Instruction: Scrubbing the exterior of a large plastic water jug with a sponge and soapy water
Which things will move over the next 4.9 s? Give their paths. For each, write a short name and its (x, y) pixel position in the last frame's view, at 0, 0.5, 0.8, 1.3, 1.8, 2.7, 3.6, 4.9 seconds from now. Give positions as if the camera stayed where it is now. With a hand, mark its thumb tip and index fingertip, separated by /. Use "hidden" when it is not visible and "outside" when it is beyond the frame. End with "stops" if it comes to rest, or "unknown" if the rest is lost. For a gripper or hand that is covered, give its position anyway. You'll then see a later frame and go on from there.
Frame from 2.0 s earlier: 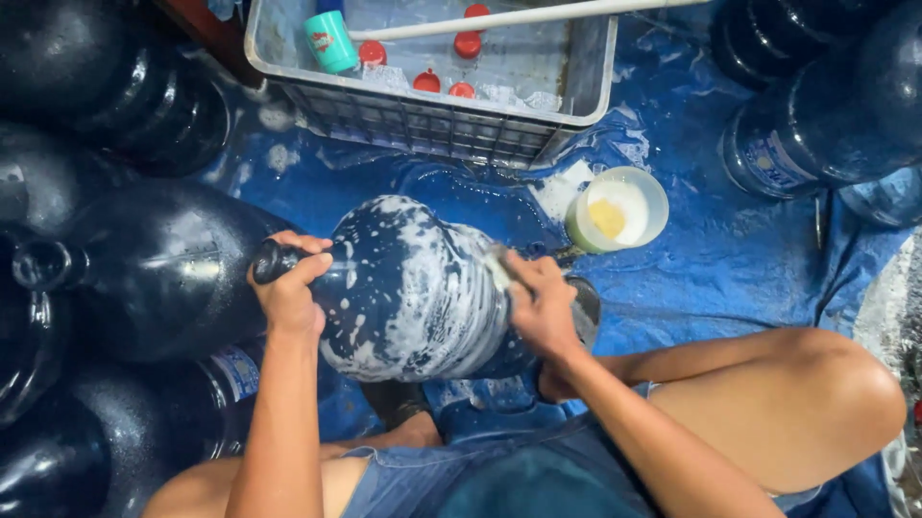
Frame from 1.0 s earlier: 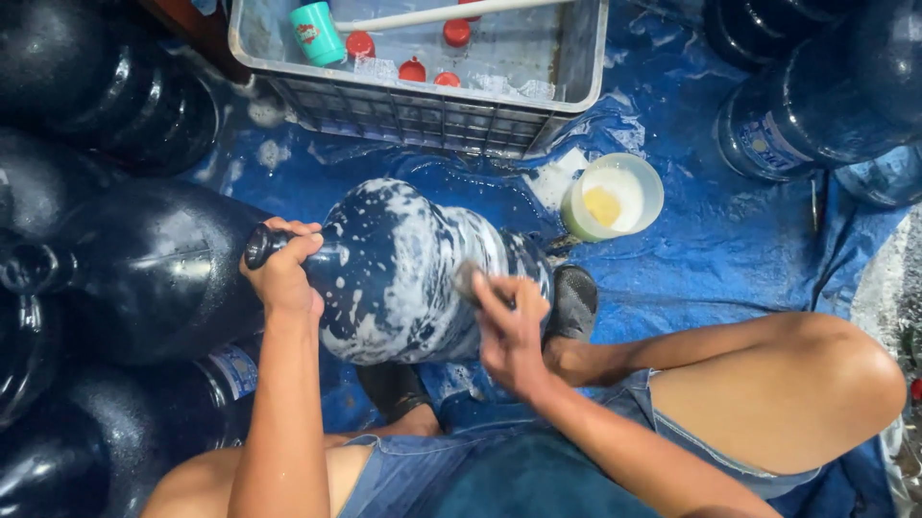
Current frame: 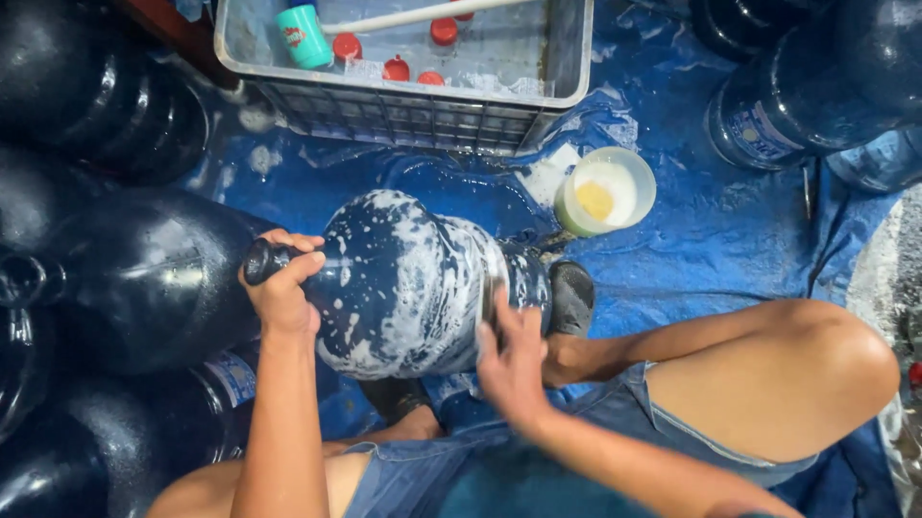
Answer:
large blue plastic water jug: (408, 285) (406, 288) (404, 294) (406, 297) (410, 291) (465, 275) (421, 288) (410, 281)
dark scrubbing sponge: (490, 299) (430, 195) (477, 242) (461, 257) (483, 246) hidden (592, 200) (477, 211)
left hand: (313, 262)/(288, 241) (340, 264)/(305, 248) (337, 266)/(301, 253) (334, 269)/(300, 260) (323, 266)/(288, 255) (240, 285)/(235, 266) (311, 309)/(265, 282) (303, 267)/(267, 271)
right hand: (483, 331)/(497, 288) (444, 211)/(426, 200) (488, 266)/(479, 228) (456, 281)/(465, 248) (488, 273)/(486, 242) (609, 207)/(605, 190) (594, 205)/(584, 199) (482, 218)/(474, 205)

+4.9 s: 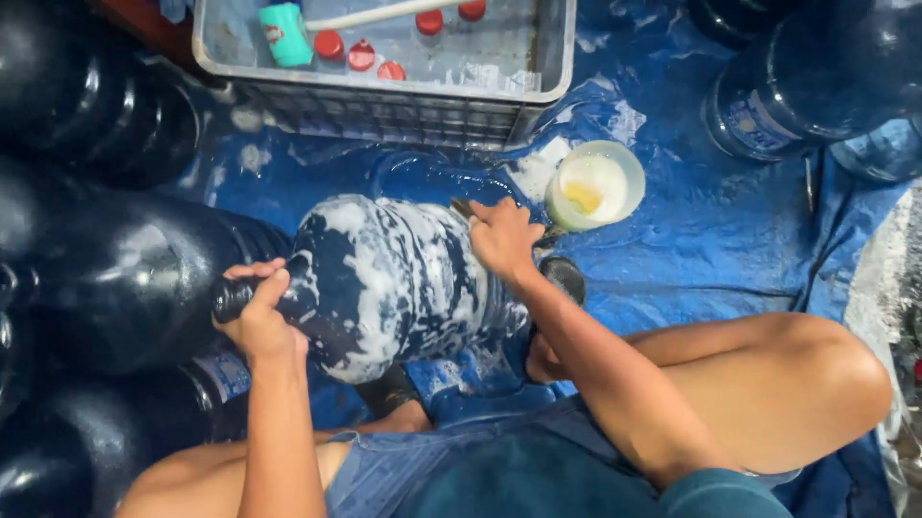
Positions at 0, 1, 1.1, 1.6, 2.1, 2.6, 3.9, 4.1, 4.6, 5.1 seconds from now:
large blue plastic water jug: (395, 285) (393, 286) (393, 286) (396, 279) (398, 283) (389, 289) (382, 271) (373, 271) (381, 274) (385, 275)
dark scrubbing sponge: (465, 211) (510, 253) (483, 266) (495, 255) (482, 258) (485, 261) (458, 199) (472, 258) (481, 271) (498, 240)
left hand: (286, 273)/(249, 278) (283, 276)/(245, 276) (288, 274)/(249, 271) (260, 239)/(234, 250) (288, 237)/(240, 235) (260, 241)/(227, 246) (275, 264)/(232, 262) (251, 274)/(211, 272) (258, 273)/(216, 262) (268, 270)/(227, 255)
right hand: (470, 219)/(463, 206) (516, 279)/(513, 248) (497, 289)/(483, 261) (512, 276)/(498, 252) (498, 286)/(484, 259) (502, 283)/(487, 260) (465, 212)/(462, 192) (468, 284)/(474, 244) (493, 299)/(481, 260) (505, 271)/(495, 239)

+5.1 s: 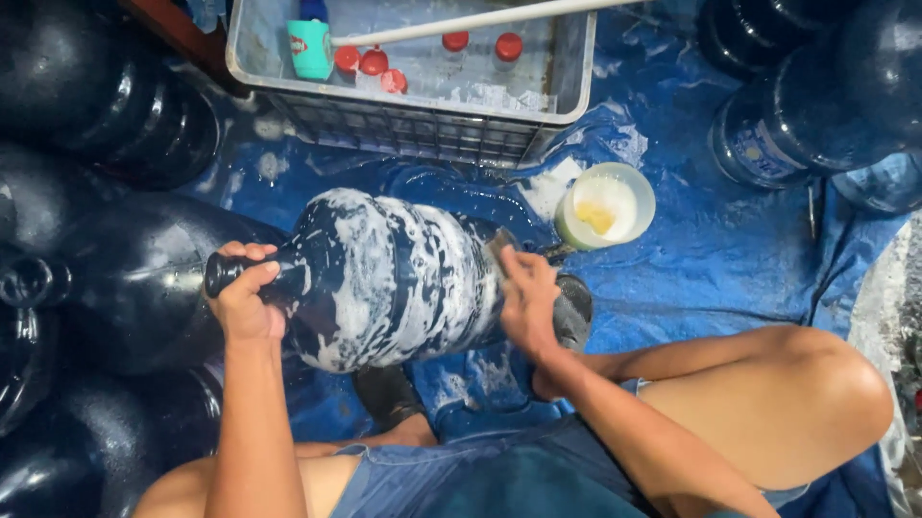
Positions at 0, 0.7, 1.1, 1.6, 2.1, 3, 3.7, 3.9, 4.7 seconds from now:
large blue plastic water jug: (392, 281) (387, 292) (387, 296) (392, 305) (389, 313) (380, 305) (385, 301) stops
dark scrubbing sponge: (503, 250) (477, 280) (487, 281) (471, 254) (496, 282) (487, 297) (483, 276) (483, 257) (492, 307)
left hand: (278, 271)/(239, 255) (285, 251)/(250, 251) (281, 258)/(248, 254) (300, 271)/(266, 262) (309, 276)/(274, 262) (292, 263)/(242, 246) (283, 261)/(243, 257) (281, 262)/(242, 260) (271, 266)/(239, 269)
right hand: (509, 282)/(501, 250) (490, 309)/(477, 275) (493, 309)/(487, 271) (474, 259)/(473, 250) (507, 312)/(500, 280) (492, 334)/(491, 292) (490, 310)/(479, 270) (487, 278)/(483, 245) (490, 339)/(495, 303)

